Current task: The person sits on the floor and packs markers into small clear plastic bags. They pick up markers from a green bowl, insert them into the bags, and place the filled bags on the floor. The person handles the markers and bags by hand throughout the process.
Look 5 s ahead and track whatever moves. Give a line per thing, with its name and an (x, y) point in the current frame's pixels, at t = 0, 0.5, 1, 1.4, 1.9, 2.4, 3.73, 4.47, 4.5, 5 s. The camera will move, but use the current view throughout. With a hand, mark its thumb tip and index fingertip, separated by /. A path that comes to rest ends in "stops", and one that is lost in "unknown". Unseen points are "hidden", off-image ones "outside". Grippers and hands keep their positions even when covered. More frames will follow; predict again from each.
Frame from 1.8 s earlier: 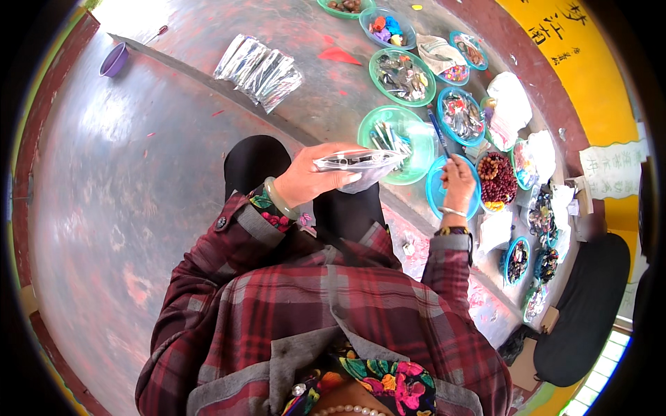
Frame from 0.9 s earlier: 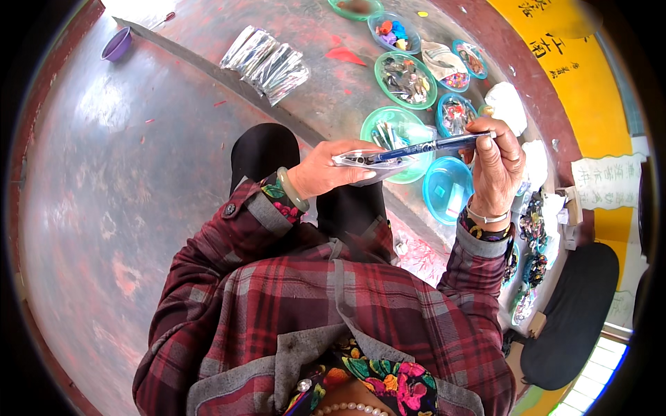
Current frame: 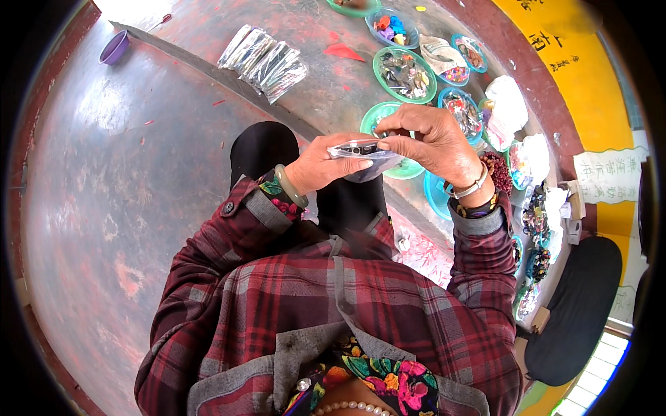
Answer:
clear plastic bag of markers: (365, 158) (369, 156) (378, 176) (375, 186) (370, 188) (374, 189) (384, 197) (380, 192) stops
white patterned marker with blue cap: hidden hidden hidden hidden hidden hidden (447, 197) (397, 189) (394, 190) hidden
left hand: (366, 165)/(374, 145) (366, 159)/(375, 139) (370, 167)/(385, 158) (368, 180)/(380, 169) (363, 199)/(371, 178) (363, 201)/(378, 180) (378, 214)/(392, 185) (379, 205)/(392, 177) (379, 204)/(392, 177) (372, 209)/(385, 177)
right hand: (389, 141)/(383, 130) (399, 156)/(396, 134) (410, 177)/(407, 168) (405, 194)/(402, 186) (421, 149)/(418, 146) (397, 153)/(396, 154) (482, 205)/(483, 182) (407, 189)/(415, 174) (404, 188)/(410, 175) (475, 154)/(463, 146)

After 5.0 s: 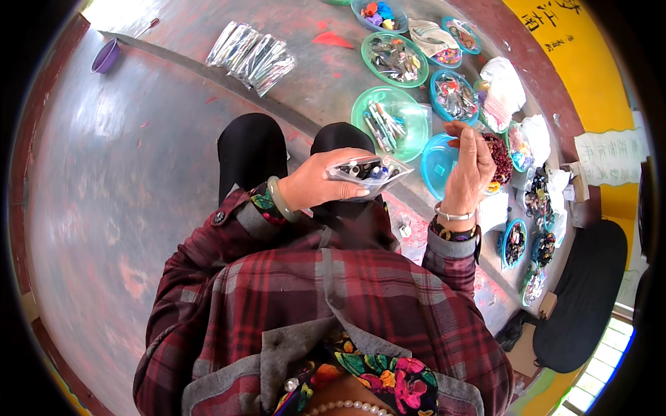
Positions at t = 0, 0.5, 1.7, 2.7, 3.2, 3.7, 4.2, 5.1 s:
pale pink marker: hidden hidden (412, 141) (446, 122) (420, 164) (410, 162) hidden hidden
right hand: (465, 131)/(454, 123) (396, 145)/(394, 144) (397, 144)/(398, 142) (463, 155)/(461, 138) (453, 155)/(459, 139) (442, 160)/(444, 140) (416, 139)/(415, 130) (391, 127)/(393, 124)

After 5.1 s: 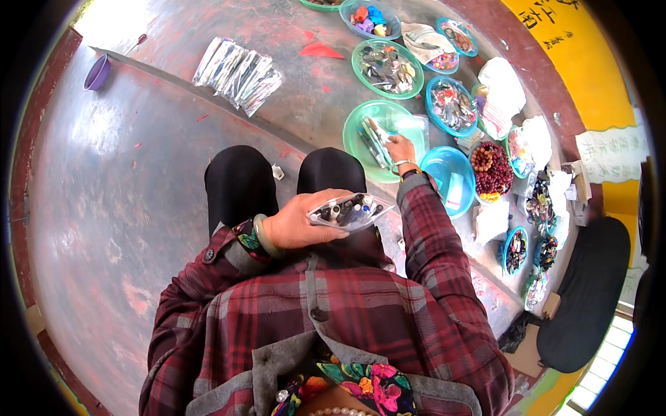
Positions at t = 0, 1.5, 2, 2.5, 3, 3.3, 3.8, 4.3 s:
marker with brown cap: hidden (391, 139) (435, 171) (412, 209) (375, 221) (357, 226) hidden hidden
left hand: (341, 238)/(352, 198) (341, 237)/(350, 193) (354, 227)/(367, 194) (347, 240)/(365, 198) (347, 235)/(369, 200) (347, 232)/(367, 199) (352, 241)/(366, 188) (357, 225)/(361, 188)
right hand: (386, 141)/(388, 137) (398, 148)/(392, 142) (466, 176)/(466, 169) (477, 214)/(472, 190) (404, 213)/(407, 197) (376, 219)/(373, 200) (368, 225)/(368, 182) (362, 217)/(368, 182)

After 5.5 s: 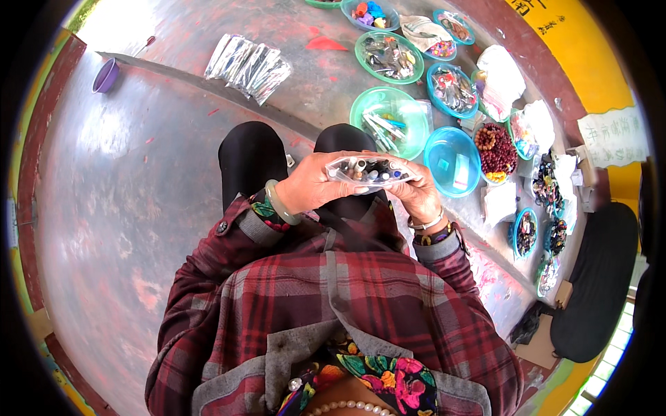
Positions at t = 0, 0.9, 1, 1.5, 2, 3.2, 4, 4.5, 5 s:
clear plastic bag of markers: (371, 173) (356, 179) (357, 180) (363, 185) (358, 177) (367, 165) (364, 164) (347, 163) (356, 172)
pale green marker: hidden hidden hidden hidden (400, 133) (368, 156) hidden hidden hidden
right hand: (385, 185)/(373, 155) (395, 145)/(395, 141) (395, 143)/(394, 142) (393, 145)/(392, 143) (418, 142)/(414, 141) (400, 149)/(402, 132) (382, 144)/(377, 129) (359, 186)/(347, 165) (413, 128)/(412, 125)

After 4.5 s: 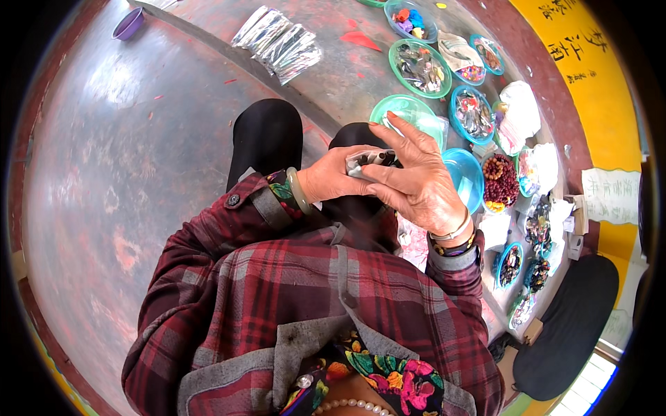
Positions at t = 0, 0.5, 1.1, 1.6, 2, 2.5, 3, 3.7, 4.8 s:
clear plastic bag of markers: (373, 164) (376, 175) (373, 180) (372, 174) (381, 169) (382, 174) (377, 174) (377, 170) (370, 170)
mint green and white marker: hidden hidden hidden (405, 125) (457, 152) (439, 167) (389, 156) hidden hidden
left hand: (376, 190)/(386, 155) (369, 193)/(379, 159) (366, 195)/(381, 167) (367, 192)/(376, 161) (375, 187)/(384, 155) (374, 191)/(387, 156) (368, 173)/(386, 153) (371, 193)/(381, 154) (366, 190)/(375, 156)
right hand: (382, 190)/(376, 168) (431, 143)/(430, 139) (395, 149)/(396, 149) (409, 144)/(405, 142) (479, 167)/(480, 161) (474, 170)/(473, 153) (397, 156)/(396, 143) (454, 122)/(447, 120) (393, 153)/(395, 153)

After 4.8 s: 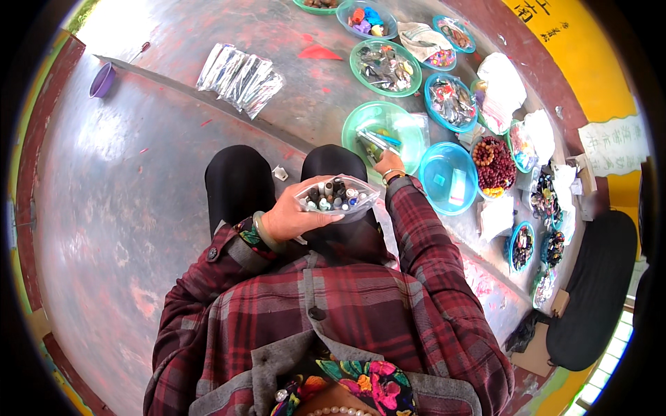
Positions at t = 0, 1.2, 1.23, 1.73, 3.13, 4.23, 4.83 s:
clear plastic bag of markers: (337, 199) (352, 194) (352, 195) (354, 193) (341, 194) (337, 197) (342, 198)
dark patterned marker with gray cap: hidden (400, 195) (397, 195) (366, 192) hidden hidden hidden
left hand: (337, 220)/(341, 182) (352, 214)/(361, 177) (352, 214)/(361, 177) (354, 220)/(360, 176) (349, 217)/(351, 173) (337, 221)/(340, 180) (343, 223)/(344, 181)
right hand: (378, 161)/(381, 160) (438, 189)/(437, 171) (431, 189)/(431, 171) (373, 189)/(372, 175) (362, 207)/(359, 188) (381, 159)/(381, 159) (440, 154)/(439, 149)

